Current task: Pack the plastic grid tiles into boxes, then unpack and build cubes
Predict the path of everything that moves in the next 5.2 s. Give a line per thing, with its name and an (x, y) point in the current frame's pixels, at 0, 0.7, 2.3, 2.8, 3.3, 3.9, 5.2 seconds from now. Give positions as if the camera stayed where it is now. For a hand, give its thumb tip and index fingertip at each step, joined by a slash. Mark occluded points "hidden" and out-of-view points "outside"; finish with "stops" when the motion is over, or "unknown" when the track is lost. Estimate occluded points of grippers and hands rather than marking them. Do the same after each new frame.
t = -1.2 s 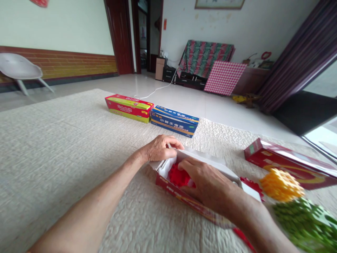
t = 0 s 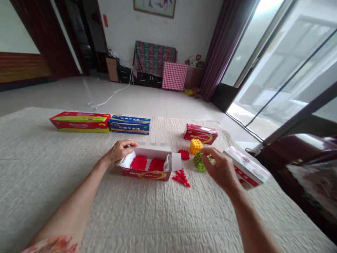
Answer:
red square grid tile: (184, 154) (182, 154) (156, 165) (156, 165) (156, 165) hidden hidden
red square grid tile: hidden hidden hidden (180, 153) (180, 152) (155, 159) (157, 164)
right hand: (203, 155)/(200, 153) (186, 156)/(179, 151) (164, 156)/(161, 150) unknown

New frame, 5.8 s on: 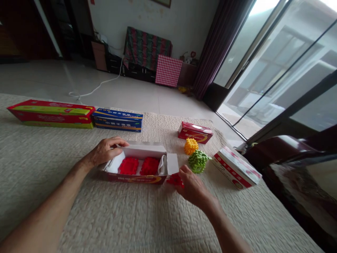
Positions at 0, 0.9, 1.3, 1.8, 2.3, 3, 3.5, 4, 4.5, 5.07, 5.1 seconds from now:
red cardboard box with gold swirl: (137, 167) (137, 167) (137, 167) (137, 167) (137, 167) (138, 165) (137, 172) (138, 172) (142, 176) (142, 187) (143, 189)
red triangular grid tile: (175, 180) (144, 159) (132, 165) (132, 165) (132, 165) (132, 165) (132, 165) (132, 165) (132, 165) hidden hidden
red triangular grid tile: hidden hidden (163, 180) (175, 175) (155, 155) hidden hidden hidden hidden hidden hidden
left hand: (121, 150)/(128, 148) (119, 150)/(128, 147) (119, 150)/(128, 148) (121, 150)/(128, 148) (120, 150)/(128, 148) (118, 143)/(122, 139) (102, 156)/(107, 150) (116, 159)/(118, 147) (118, 165)/(119, 144) (123, 165)/(123, 158) (123, 165)/(123, 159)
right hand: (177, 183)/(176, 181) (138, 164)/(134, 157) (150, 154)/(150, 151) (173, 176)/(171, 173) (159, 161)/(156, 152) (179, 153)/(181, 144) (165, 176)/(166, 161) (169, 176)/(161, 173) (172, 171)/(174, 154) (168, 177)/(171, 160) (168, 176)/(169, 161)

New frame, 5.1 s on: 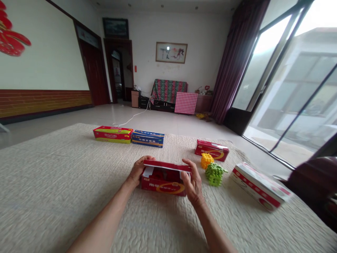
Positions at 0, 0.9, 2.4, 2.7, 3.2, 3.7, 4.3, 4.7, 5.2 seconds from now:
red cardboard box with gold swirl: (164, 179) (162, 179) (163, 176) (163, 174) (170, 166) (178, 153) (179, 145) stops
left hand: (152, 161)/(151, 159) (152, 166)/(157, 159) (149, 166)/(152, 154) (149, 162)/(150, 155) (159, 172)/(157, 159) (167, 157)/(164, 152) (169, 149)/(168, 152) (168, 150)/(168, 147) (170, 152)/(173, 152)
right hand: (183, 171)/(184, 162) (184, 173)/(182, 172) (179, 179)/(186, 167) (175, 179)/(186, 165) (184, 173)/(190, 171) (184, 163)/(186, 161) (179, 158)/(180, 153) (177, 155)/(178, 150) unknown

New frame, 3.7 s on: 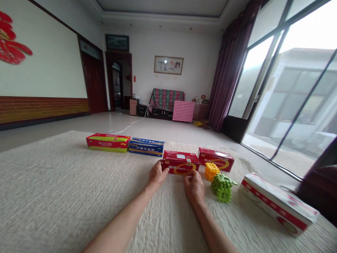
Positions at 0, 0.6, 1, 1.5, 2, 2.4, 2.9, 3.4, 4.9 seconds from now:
red cardboard box with gold swirl: (180, 163) (180, 154) stops
red cardboard box with gold swirl: (216, 159) (216, 159) (216, 159) (216, 159) (216, 159) (213, 146) (174, 194) (173, 199) (176, 207)
left hand: (168, 168)/(165, 162) (169, 158)/(168, 162) (169, 159)/(168, 156) (171, 161)/(173, 161) (200, 158)/(203, 150) (195, 145)/(196, 138) (155, 184)/(153, 176) (153, 190)/(152, 176) (155, 199)/(155, 174)
right hand: (187, 175)/(189, 172) (180, 168)/(181, 162) (178, 165)/(180, 159) unknown

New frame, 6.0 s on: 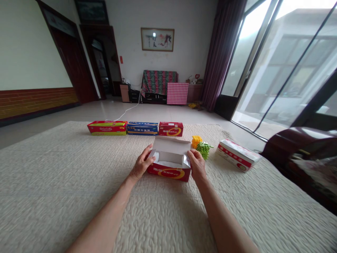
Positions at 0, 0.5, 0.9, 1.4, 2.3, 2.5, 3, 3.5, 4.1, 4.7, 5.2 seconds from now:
red cardboard box with gold swirl: (170, 163) (168, 163) (168, 163) (167, 162) (167, 161) (165, 160) (165, 159) (167, 152) (167, 150) stops
left hand: (154, 156)/(153, 145) (149, 151)/(152, 146) (145, 153)/(145, 144) (146, 153)/(150, 152) (147, 156)/(150, 148) (146, 154)/(149, 148) (147, 154)/(150, 147) (151, 146)/(153, 142) stops
right hand: (188, 151)/(189, 153) (181, 155)/(184, 155) (189, 153)/(184, 154) (190, 155)/(191, 154) (186, 157)/(184, 150) (185, 157)/(182, 149) (186, 155)/(182, 150) (187, 148)/(183, 146) (186, 146)/(183, 144) (200, 141)/(199, 137) (200, 144)/(203, 140)

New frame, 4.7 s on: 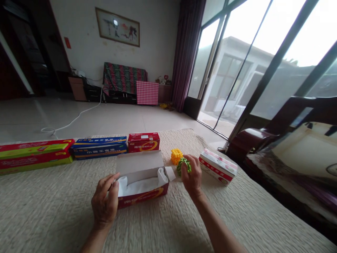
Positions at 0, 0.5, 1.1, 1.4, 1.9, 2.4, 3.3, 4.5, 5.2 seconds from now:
green square grid tile: hidden hidden hidden hidden (187, 167) (191, 172) (136, 178) (134, 189) (132, 189)
green triangular grid tile: (185, 162) (185, 164) (185, 184) (180, 187) stops
left hand: (115, 183)/(119, 175) (114, 183)/(119, 175) (113, 184)/(118, 174) (113, 183)/(118, 174) (114, 184)/(118, 174) (121, 186)/(124, 175) (129, 190)/(121, 171) (120, 181)/(123, 185) (119, 183)/(122, 191)
right hand: (184, 164)/(183, 158) (182, 163)/(185, 157) (181, 189)/(184, 176) (183, 177)/(193, 169) (182, 174)/(191, 168) (186, 171)/(196, 168) (128, 179)/(138, 175) (145, 181)/(145, 191) (142, 183)/(143, 192)

